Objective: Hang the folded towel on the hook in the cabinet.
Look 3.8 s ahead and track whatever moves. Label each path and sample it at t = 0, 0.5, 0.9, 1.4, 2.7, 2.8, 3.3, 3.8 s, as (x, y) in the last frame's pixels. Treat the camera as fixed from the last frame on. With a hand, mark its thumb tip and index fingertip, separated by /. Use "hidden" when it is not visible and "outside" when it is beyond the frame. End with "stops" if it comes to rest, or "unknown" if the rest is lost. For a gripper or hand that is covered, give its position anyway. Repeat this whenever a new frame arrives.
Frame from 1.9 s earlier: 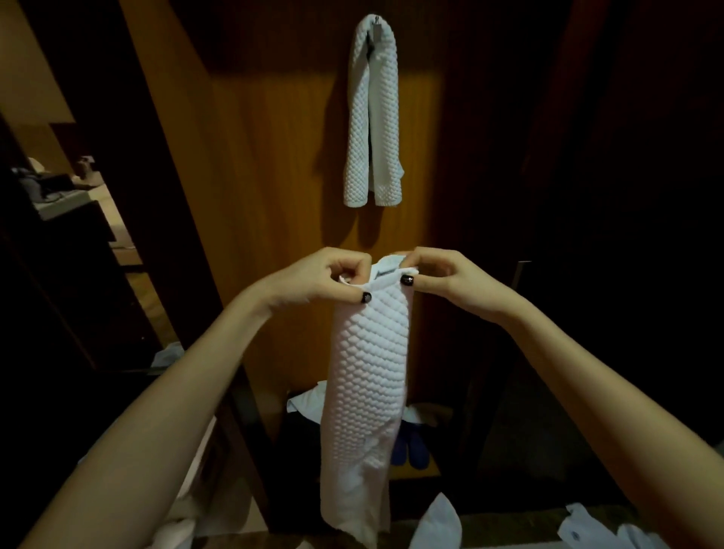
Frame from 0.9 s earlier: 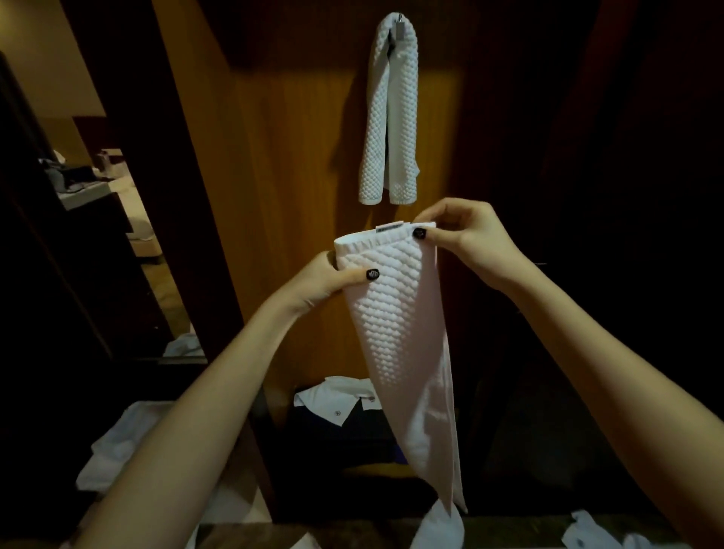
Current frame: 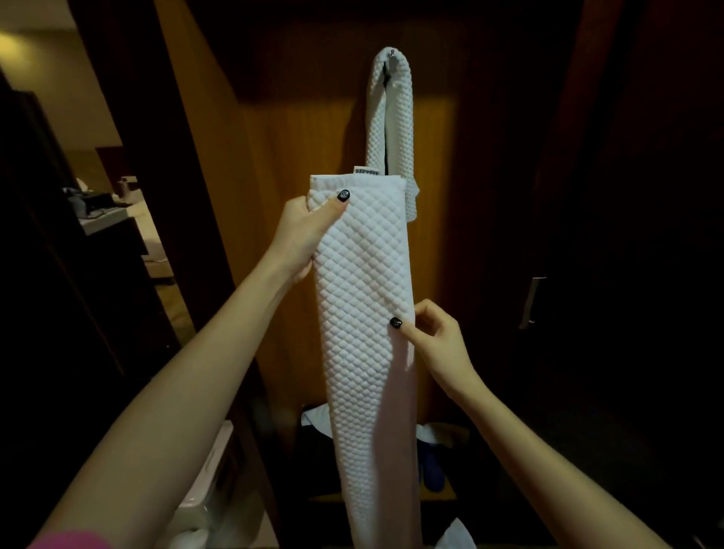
white quilted towel: (368, 357) (377, 329) (365, 323) (385, 332) (382, 329) (382, 327) (379, 322) (376, 317)
left hand: (346, 199)/(354, 202) (350, 176)/(360, 178) (345, 163)/(356, 164) (350, 248)/(362, 249) (340, 212)/(353, 208) (341, 208)/(354, 205) (338, 202)/(354, 199) (342, 201)/(362, 198)
right hand: (394, 320)/(399, 326) (398, 298)/(406, 292) (386, 302)/(374, 311) (396, 288)/(391, 289) (409, 299)/(416, 279) (411, 297)/(420, 271) (404, 292)/(412, 282) (401, 281)/(383, 291)

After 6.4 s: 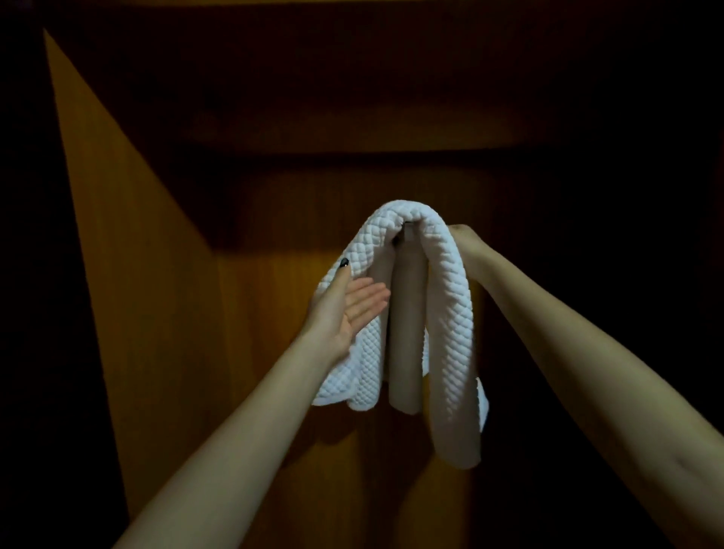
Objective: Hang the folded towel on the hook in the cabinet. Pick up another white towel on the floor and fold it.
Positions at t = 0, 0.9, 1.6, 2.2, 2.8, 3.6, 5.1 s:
white quilted towel: (436, 283) (418, 319) (413, 321) (417, 315) (404, 315) (403, 372) (403, 372)
left hand: (352, 266)/(373, 282) (383, 242)/(386, 211) (390, 262)/(381, 230) (392, 350)/(387, 349) (393, 380)/(388, 369) unknown
right hand: (429, 227)/(429, 243) (434, 227)/(423, 216) (425, 248)/(422, 218) (434, 366)/(427, 360) (420, 379)/(427, 345) outside unknown

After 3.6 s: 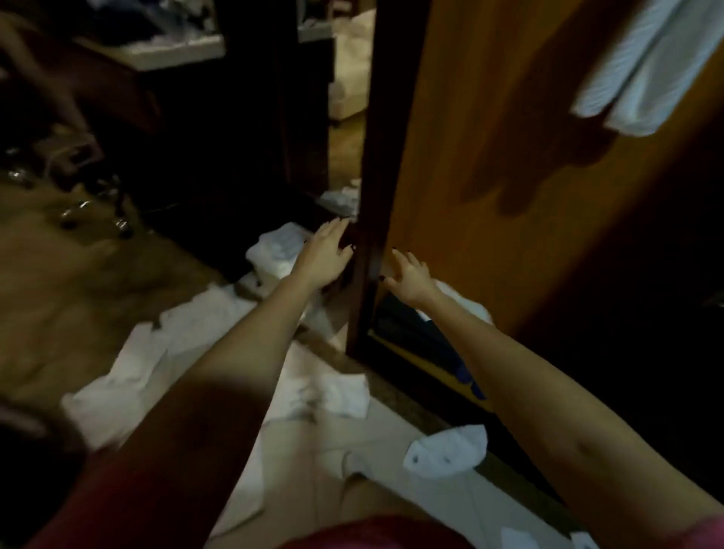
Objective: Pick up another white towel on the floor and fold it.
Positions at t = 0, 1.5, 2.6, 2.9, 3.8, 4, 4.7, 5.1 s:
white quilted towel with embossed logo: hidden (199, 473) (152, 451) (128, 385) (211, 287) (282, 298) (450, 318) (511, 325)
left hand: (350, 245)/(344, 218) (190, 498)/(175, 506) (112, 431)/(124, 449) (84, 376)/(86, 382) (206, 204)/(221, 219) (282, 209)/(288, 210) (454, 239)/(456, 242) (513, 264)/(507, 256)
right hand: (384, 277)/(395, 249) (210, 471)/(213, 452) (171, 440)/(162, 440) (153, 369)/(155, 369) (271, 242)/(297, 239) (330, 236)/(327, 240) (500, 285)/(522, 291) (514, 227)/(525, 242)

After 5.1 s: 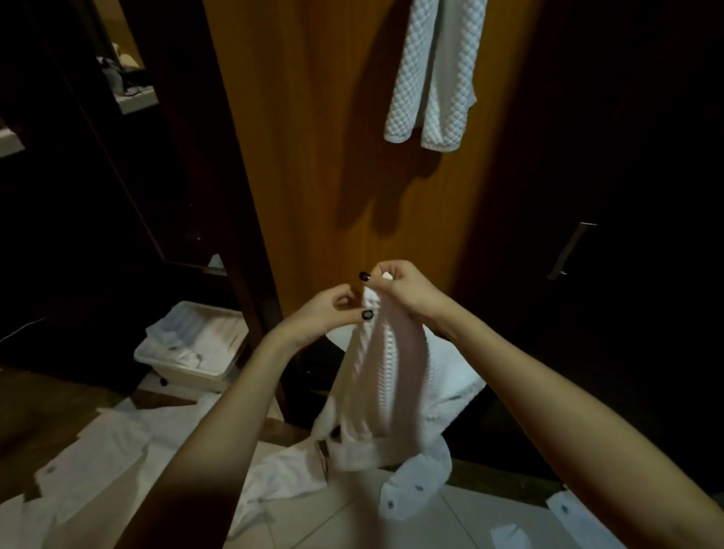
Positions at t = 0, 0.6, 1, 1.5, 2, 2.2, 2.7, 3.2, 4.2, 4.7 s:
white quilted towel with embossed logo: (390, 379) (411, 382) (383, 369) (340, 345) (367, 403) (409, 412) (426, 382) (391, 367) (385, 349) (405, 364)
left hand: (372, 314)/(367, 305) (420, 250)/(422, 258) (390, 229)/(397, 232) (276, 214)/(283, 213) (340, 308)/(356, 300) (391, 331)/(386, 307) (401, 300)/(407, 302) (399, 243)/(406, 255) (315, 237)/(320, 240) (343, 238)/(346, 241)
right hand: (360, 277)/(372, 291) (429, 306)/(422, 325) (388, 306)/(374, 302) (410, 332)/(423, 349) (410, 309)/(410, 281) (416, 304)/(400, 307) (465, 276)/(452, 288) (454, 319)/(474, 318) (443, 273)/(467, 283) (485, 287)/(507, 303)

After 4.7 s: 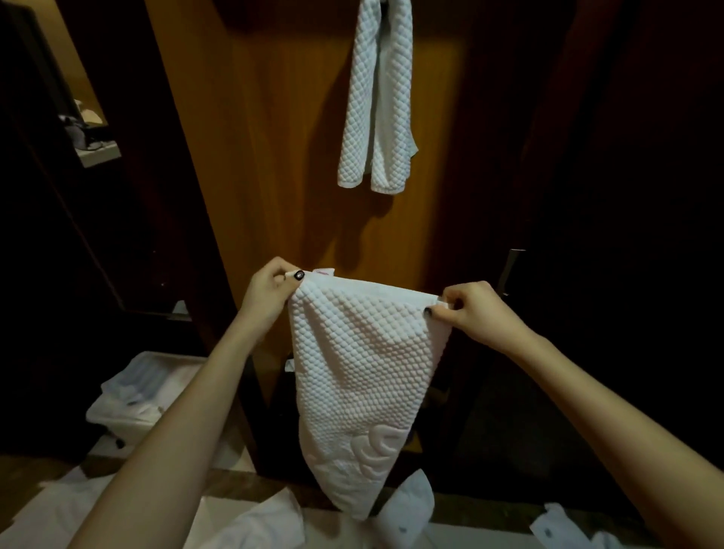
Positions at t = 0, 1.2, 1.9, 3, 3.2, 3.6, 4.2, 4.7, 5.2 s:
white quilted towel with embossed logo: (362, 385) (358, 379) (377, 398) (356, 375) (356, 373) (389, 361) (392, 321) (402, 323) (407, 329)
left hand: (300, 273)/(302, 275) (361, 267)/(359, 266) (366, 279)/(373, 254) (342, 243)/(349, 225) (337, 238)/(345, 223) (350, 220)/(351, 214) (364, 260)/(368, 280) (369, 259)/(368, 251) (377, 276)/(364, 264)
right hand: (428, 308)/(447, 321) (388, 304)/(378, 294) (372, 266)/(380, 266) (390, 271)/(400, 273) (393, 260)/(407, 271) (407, 215)/(422, 186) (431, 188)/(422, 185) (453, 170)/(435, 167) (439, 174)/(434, 168)

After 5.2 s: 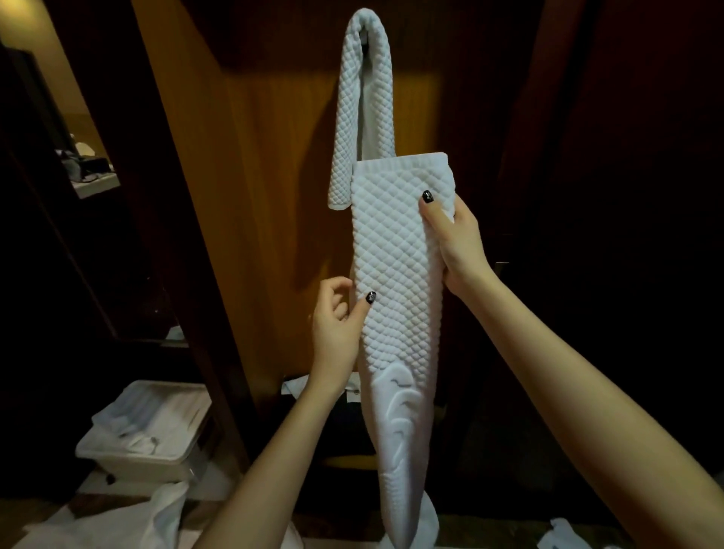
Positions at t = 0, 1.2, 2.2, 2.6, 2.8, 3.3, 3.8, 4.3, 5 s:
white quilted towel with embossed logo: (398, 340) (418, 340) (409, 325) (402, 319) (396, 308) (411, 332) (416, 335) (427, 330) (440, 326)
left hand: (368, 291)/(355, 280) (394, 284)/(401, 299) (386, 281)/(380, 287) (379, 243)/(374, 249) (367, 223)/(360, 228) (381, 292)/(377, 280) (395, 294)/(390, 284) (402, 300)/(404, 295) (412, 294)/(402, 294)
right hand: (420, 195)/(416, 190) (440, 197)/(420, 198) (428, 198)/(416, 204) (424, 264)/(415, 270) (425, 241)/(420, 247) (441, 229)/(424, 228) (448, 229)/(431, 230) (458, 224)/(444, 223) (488, 208)/(458, 211)

